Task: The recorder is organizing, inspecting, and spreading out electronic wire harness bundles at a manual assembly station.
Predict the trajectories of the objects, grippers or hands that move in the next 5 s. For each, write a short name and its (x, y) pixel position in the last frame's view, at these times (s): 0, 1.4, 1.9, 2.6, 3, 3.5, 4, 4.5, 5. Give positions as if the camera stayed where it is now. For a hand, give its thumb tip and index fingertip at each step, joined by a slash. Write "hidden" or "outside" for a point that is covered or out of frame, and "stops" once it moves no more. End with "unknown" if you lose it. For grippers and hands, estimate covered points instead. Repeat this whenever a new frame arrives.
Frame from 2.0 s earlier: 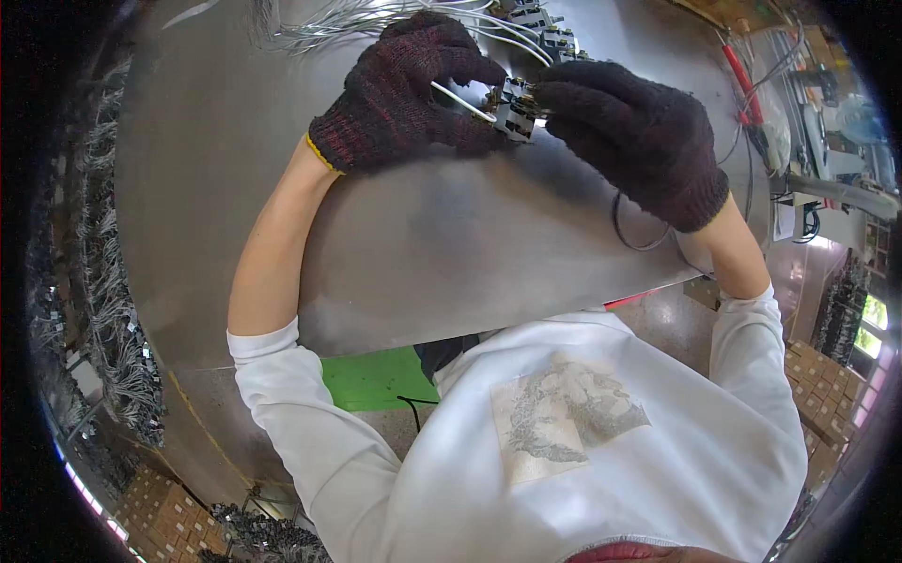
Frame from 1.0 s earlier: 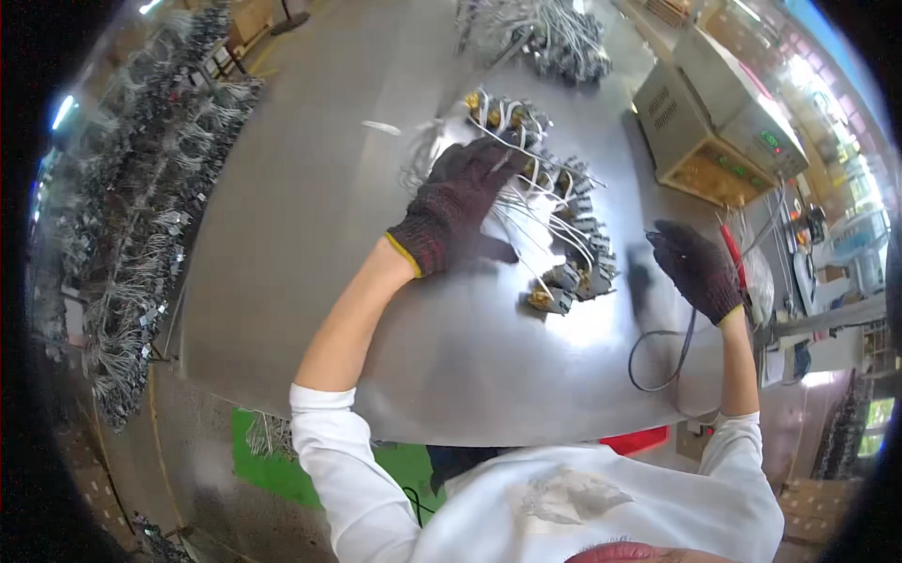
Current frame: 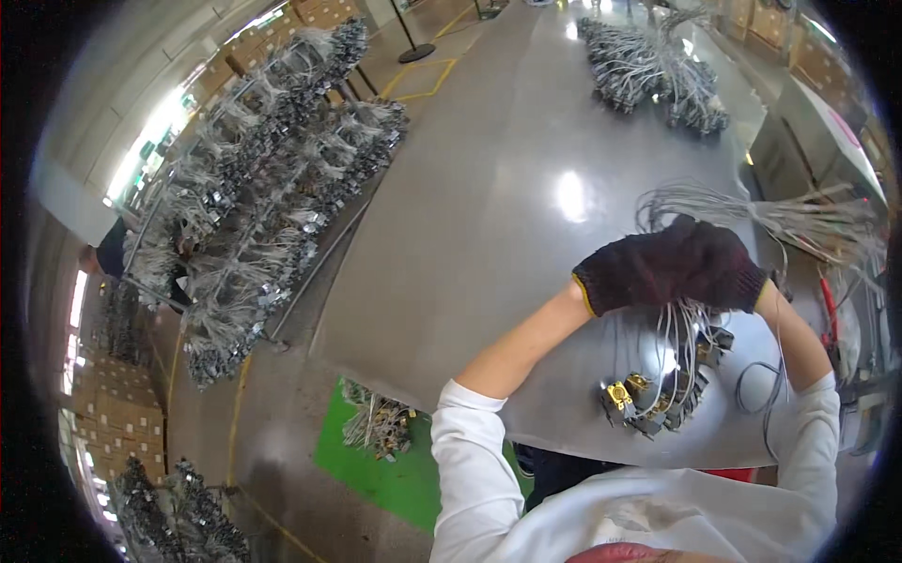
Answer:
grey wire harness bundle with small motors: hidden hidden hidden (461, 429) (461, 429) (461, 429) (465, 439) (448, 443) (429, 481)
left hand: (675, 262)/(696, 241) (613, 252)/(607, 245) (618, 247)/(613, 240) (612, 259)/(608, 246) (463, 361)/(458, 355) (450, 453)/(438, 443) (488, 445)/(478, 439) (460, 425)/(458, 417) (361, 476)/(369, 468)
right hand: (675, 290)/(675, 254) (607, 218)/(596, 199) (611, 214)/(600, 197) (606, 200)/(601, 192) (604, 197)/(602, 187) (603, 255)/(597, 241) (527, 308)/(512, 301) (499, 304)/(486, 297) (496, 304)/(485, 297)

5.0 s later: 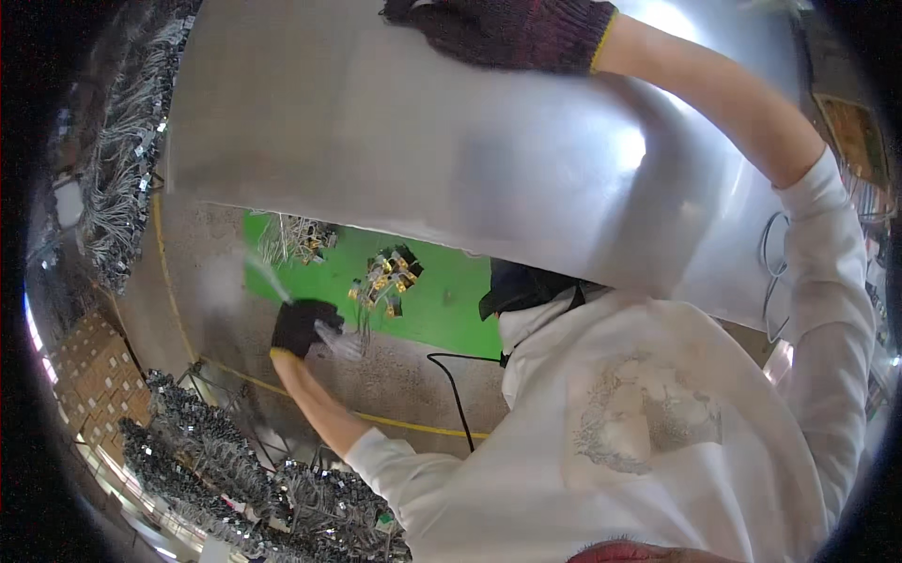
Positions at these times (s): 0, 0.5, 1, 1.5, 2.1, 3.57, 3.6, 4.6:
grey wire harness bundle with small motors: (359, 307) (385, 303) (351, 446) (183, 448) (852, 202) (793, 58) (758, 40) (728, 37)
left hand: (288, 304)/(294, 289) (348, 319)/(345, 308) (222, 478)/(213, 448) unknown
right hand: (435, 14)/(412, 6) (419, 32)/(412, 17) (408, 31)/(410, 18) (443, 241)/(322, 177) (712, 257)/(750, 72) (571, 5)/(561, 4) (569, 5)/(561, 5) (751, 142)/(745, 73)

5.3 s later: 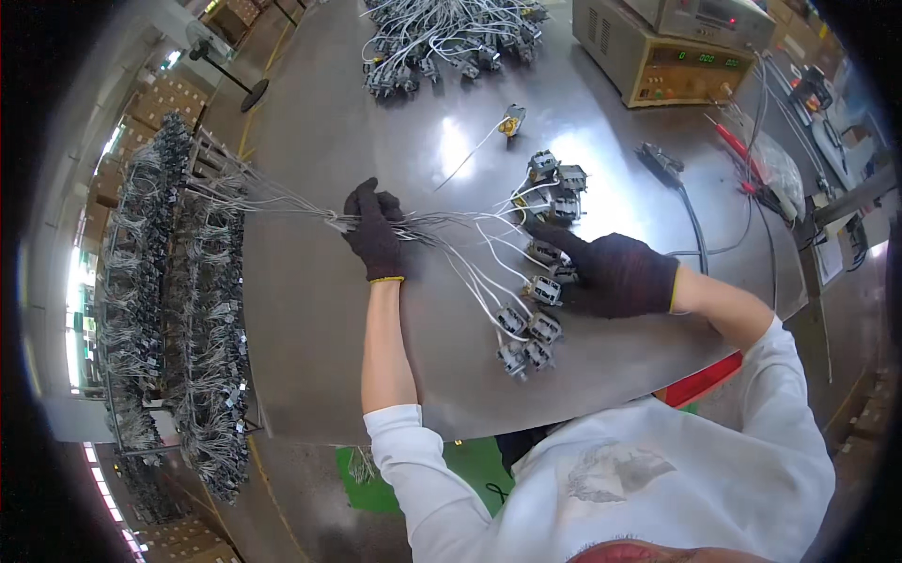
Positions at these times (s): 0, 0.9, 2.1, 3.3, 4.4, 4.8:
grey wire harness bundle with small motors: (472, 246) (458, 252) (444, 238) (475, 241) (461, 241) (451, 252)
left hand: (366, 187)/(374, 182) (367, 186)/(371, 184) (369, 187)/(373, 181) (382, 177)/(390, 172) (392, 194)/(374, 186) (413, 280)/(384, 245)
right hand: (567, 296)/(537, 228) (567, 265)/(545, 231) (563, 231)/(527, 206) (589, 162)/(571, 142) (567, 243)/(534, 208) (539, 220)/(509, 184)

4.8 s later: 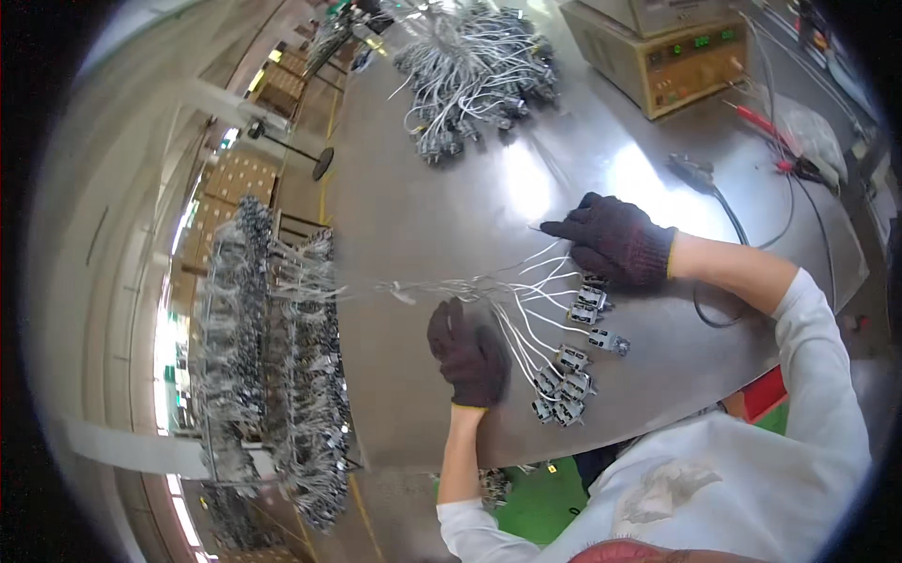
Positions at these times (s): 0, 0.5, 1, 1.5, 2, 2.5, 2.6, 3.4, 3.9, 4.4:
grey wire harness bundle with small motors: (510, 298) (541, 283) (551, 296) stops
black test connector with grey cable: (692, 175) (692, 175) (692, 175) (693, 169) (671, 213) (652, 230) (655, 223) (653, 215) stops
left hand: (486, 325)/(456, 298) (560, 278)/(564, 246) (559, 292)/(570, 261) (561, 288)/(574, 259) (558, 291)/(566, 262) (554, 292)/(563, 263) stops
right hand: (583, 256)/(552, 228) (599, 251)/(561, 222) (664, 167)/(657, 133) (693, 171)/(692, 151) (673, 215)/(662, 195) (651, 245)/(637, 217) (653, 238)/(640, 210) (659, 228)/(639, 211) (657, 229)/(632, 220) (656, 227)/(634, 219)

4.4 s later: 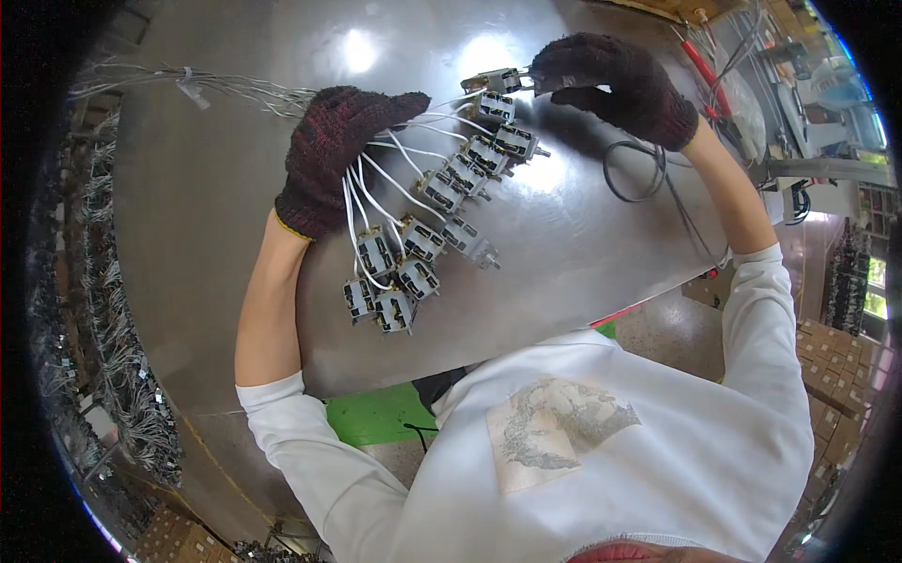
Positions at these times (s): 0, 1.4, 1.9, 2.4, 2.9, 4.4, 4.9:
grey wire harness bundle with small motors: (388, 158) (386, 152) (388, 147) (392, 136) (394, 136) (389, 130) (390, 126)
black test connector with grey cable: (560, 80) (551, 112) (552, 110) (541, 99) (522, 93) (506, 122) (490, 124)
left hand: (386, 143)/(419, 101) (388, 135)/(423, 98) (389, 136)/(419, 92) (380, 127)/(412, 79) (377, 122)/(412, 72) (373, 119)/(410, 64) (368, 119)/(405, 59)
right hand: (563, 95)/(540, 74) (546, 127)/(530, 98) (551, 132)/(527, 100) (559, 120)/(530, 102) (539, 128)/(507, 111) (521, 144)/(488, 114) (512, 145)/(483, 126)

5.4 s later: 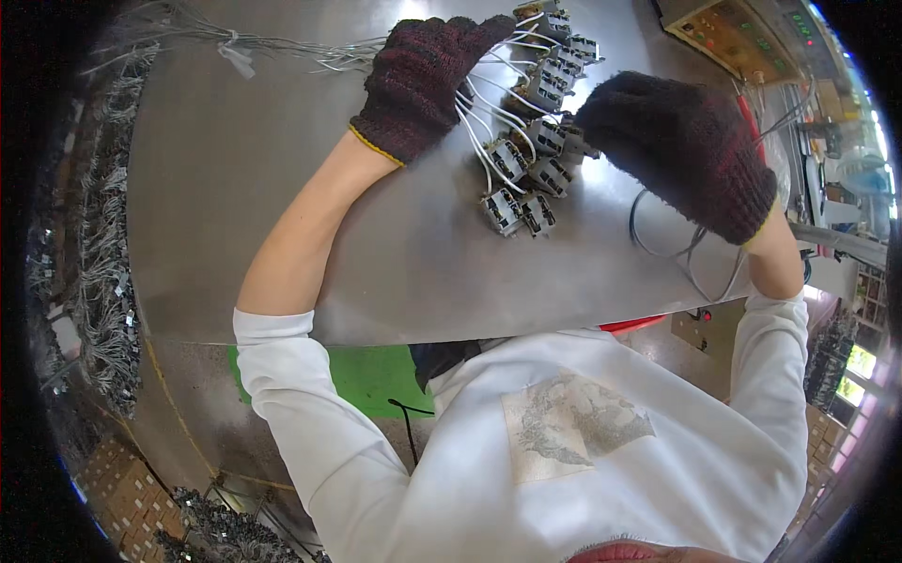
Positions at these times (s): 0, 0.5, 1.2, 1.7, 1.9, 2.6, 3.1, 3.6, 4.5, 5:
black test connector with grey cable: (592, 132) (594, 136) (590, 129) (589, 121) (588, 114) (590, 104) (585, 100) (550, 85) (571, 93) (579, 96)
left hand: (465, 65)/(513, 22) (462, 65)/(517, 24) (476, 55)/(512, 20) (475, 55)/(512, 18) (473, 57)/(509, 18) (465, 56)/(498, 10) (464, 53)/(499, 9) (455, 77)/(491, 18) (452, 64)/(485, 13) (453, 68)/(500, 19)
right hand: (621, 141)/(599, 121) (626, 143)/(600, 126) (613, 125)/(595, 105) (608, 125)/(601, 105) (615, 126)/(589, 106) (602, 111)/(588, 85) (608, 115)/(581, 95) (581, 111)/(571, 98) (598, 118)/(584, 93) (583, 123)/(577, 70)

